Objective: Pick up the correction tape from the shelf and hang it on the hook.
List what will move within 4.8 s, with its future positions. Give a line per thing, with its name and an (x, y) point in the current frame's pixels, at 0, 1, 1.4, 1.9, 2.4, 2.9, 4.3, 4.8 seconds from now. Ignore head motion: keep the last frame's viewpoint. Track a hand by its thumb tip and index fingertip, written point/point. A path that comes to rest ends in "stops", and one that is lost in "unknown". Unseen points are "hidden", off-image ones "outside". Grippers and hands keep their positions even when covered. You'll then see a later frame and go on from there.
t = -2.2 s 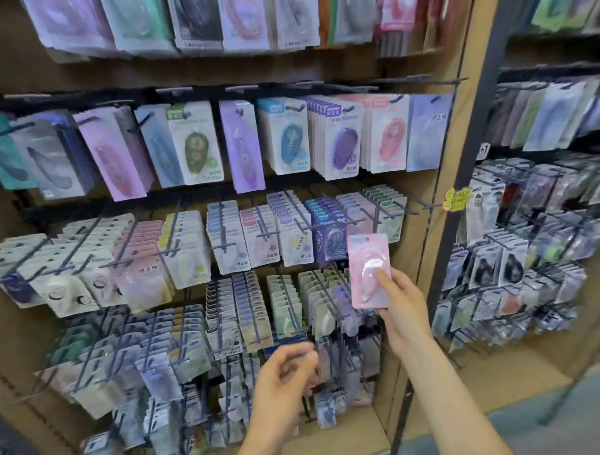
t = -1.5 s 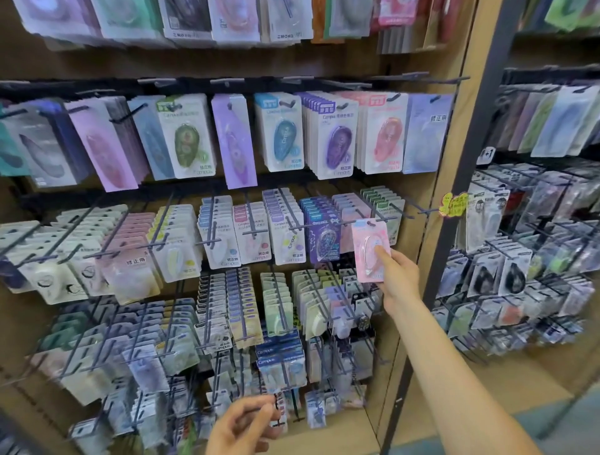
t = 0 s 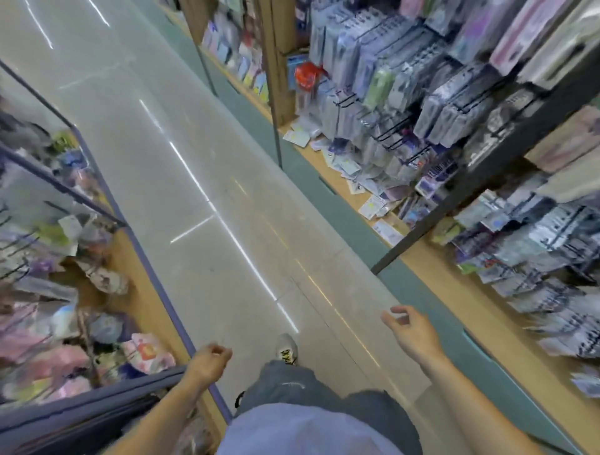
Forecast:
navy correction tape on white card: (296, 137) (296, 137) (296, 137) (299, 131) (305, 146) (311, 147) (301, 140) (301, 140)
navy correction tape on white card: hidden hidden hidden (303, 142) (298, 136) (293, 135) stops
purple correction tape pack: hidden hidden (331, 145) (331, 145) (331, 145) (331, 145) (332, 144) (316, 158)
left hand: (225, 358)/(221, 369) (213, 129)/(213, 134) (283, 134)/(283, 132) (296, 143)/(299, 139) (291, 149)/(299, 137) (290, 128)/(292, 129) (308, 157)/(313, 150) (308, 159)/(313, 149)
right hand: (382, 313)/(390, 313) (291, 118)/(301, 120) (304, 147)/(313, 146) (304, 151)/(308, 141) (310, 150)/(310, 152) (312, 152)/(314, 152) (331, 145)/(341, 149) (313, 161)/(319, 163)

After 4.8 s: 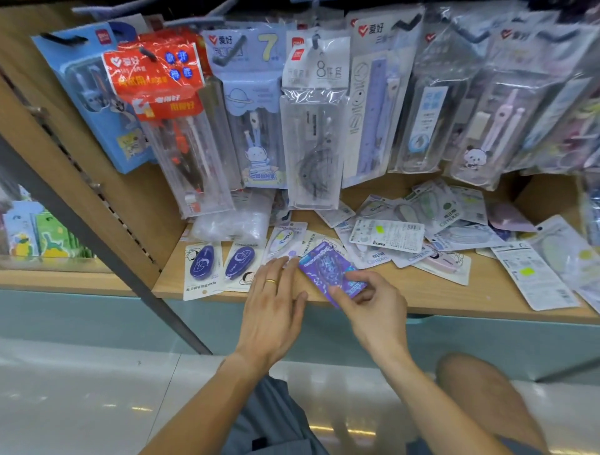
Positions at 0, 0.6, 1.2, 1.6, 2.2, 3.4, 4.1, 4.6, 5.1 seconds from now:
purple correction tape pack: (331, 272) (321, 259) hidden hidden hidden (301, 272) stops
green and white Campus correction tape pack: (386, 234) (390, 227) (336, 254) (334, 241) stops
left hand: (303, 291)/(294, 260) (327, 284)/(318, 270) (340, 281)/(337, 248) (337, 275)/(329, 245) (337, 276)/(324, 240) (439, 290)/(432, 265) (463, 285)/(455, 256) stops
right hand: (330, 288)/(344, 278) (418, 231)/(414, 232) (351, 242)/(362, 244) (344, 219)/(343, 215) (405, 231)/(407, 223) (517, 296)/(546, 280) (533, 281)/(576, 272) (496, 223)/(488, 210) (497, 263)/(498, 241)

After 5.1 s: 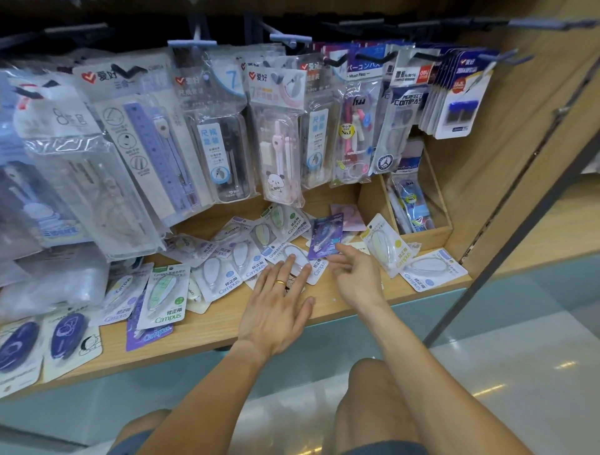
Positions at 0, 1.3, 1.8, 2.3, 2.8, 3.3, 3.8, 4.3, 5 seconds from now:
navy correction tape on white card: (18, 350) (18, 350) (18, 350) (18, 350) (18, 350) (18, 350) (18, 350) (18, 350) (33, 376)
purple correction tape pack: (142, 328) (147, 310) (148, 323) (188, 328) (280, 311) (276, 313) (158, 340) outside outside
purple correction tape pack: (325, 236) (180, 284) (206, 265) (230, 329) (322, 311) (309, 313) (199, 331) outside outside
left hand: (309, 297)/(303, 269) (175, 335)/(174, 310) (147, 338)/(134, 318) (197, 353)/(163, 323) (314, 320)/(294, 297) (303, 309)/(299, 301) (194, 334)/(199, 327) outside outside
right hand: (336, 267)/(337, 246) (183, 290)/(182, 286) (202, 266)/(211, 261) (225, 337)/(228, 325) (319, 321)/(318, 306) (311, 321)/(314, 303) (194, 342)/(207, 322) (18, 404)/outside (91, 376)/(27, 365)

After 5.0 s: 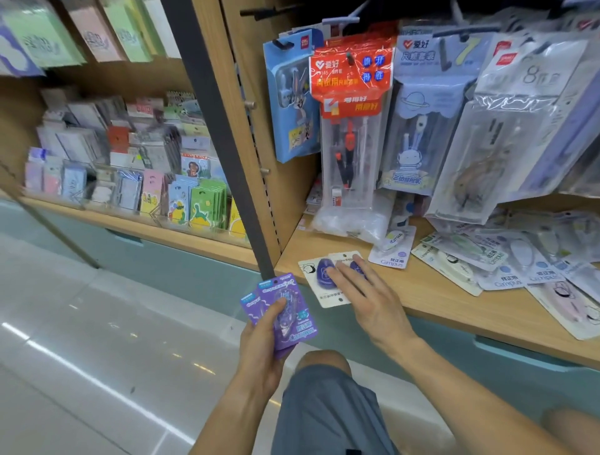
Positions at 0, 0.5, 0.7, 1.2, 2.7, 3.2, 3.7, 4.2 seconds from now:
navy correction tape on white card: (354, 269) (390, 275) (431, 304) hidden hidden hidden hidden hidden
navy correction tape on white card: (325, 279) (360, 292) (388, 295) outside hidden hidden hidden hidden
purple correction tape pack: (253, 309) (330, 290) (353, 276) outside hidden hidden hidden hidden
purple correction tape pack: (287, 311) (348, 322) (379, 335) outside hidden hidden hidden hidden
left hand: (289, 300)/(285, 300) (346, 272)/(375, 272) (407, 280)/(406, 277) outside unknown
right hand: (367, 300)/(336, 270) (398, 303)/(375, 277) (421, 322)/(414, 269) outside unknown

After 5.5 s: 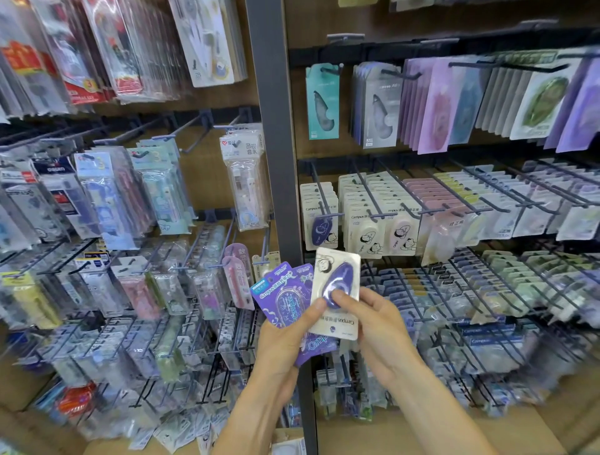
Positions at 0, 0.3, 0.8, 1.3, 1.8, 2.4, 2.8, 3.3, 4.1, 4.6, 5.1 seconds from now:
navy correction tape on white card: (336, 292) (337, 301) (348, 263) (333, 252) (335, 252) (323, 232) stops
purple correction tape pack: (263, 297) (258, 291) (224, 309) (226, 321) (228, 315) (248, 316) (373, 353) (480, 400) outside outside outside
purple correction tape pack: (292, 308) (284, 310) (258, 324) (260, 343) (260, 341) (275, 354) (420, 387) (591, 430) outside outside outside
left hand: (325, 308)/(316, 293) (322, 328)/(310, 307) (292, 312)/(282, 303) (293, 329)/(284, 319) (294, 329)/(285, 320) (288, 320)/(296, 323) (436, 411)/(412, 366) (502, 402)/(498, 389) outside outside outside
right hand: (330, 297)/(328, 289) (348, 283)/(350, 266) (350, 288)/(349, 278) (330, 273)/(333, 266) (335, 271)/(341, 268) (323, 262)/(330, 269) (401, 370)/(407, 361) (529, 406)/(537, 390) outside outside outside

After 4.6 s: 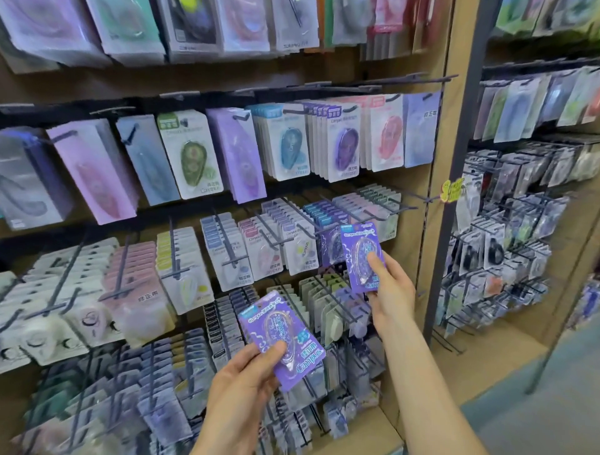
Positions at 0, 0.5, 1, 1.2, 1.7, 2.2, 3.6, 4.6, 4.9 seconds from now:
purple correction tape pack: (281, 339) (294, 323) (306, 315) (309, 316) (342, 293) (359, 259) hidden hidden hidden
purple correction tape pack: (363, 257) (362, 256) (341, 247) (333, 242) (333, 242) (333, 242) hidden hidden hidden
left hand: (288, 351)/(283, 342) (300, 336)/(288, 330) (312, 329)/(305, 320) (315, 330)/(309, 320) (331, 317)/(327, 308) (311, 341)/(314, 336) outside outside outside
right hand: (370, 255)/(373, 251) (368, 255)/(375, 253) (345, 238)/(350, 250) (349, 254)/(361, 265) (349, 304)/(342, 295) (364, 264)/(363, 261) outside outside outside

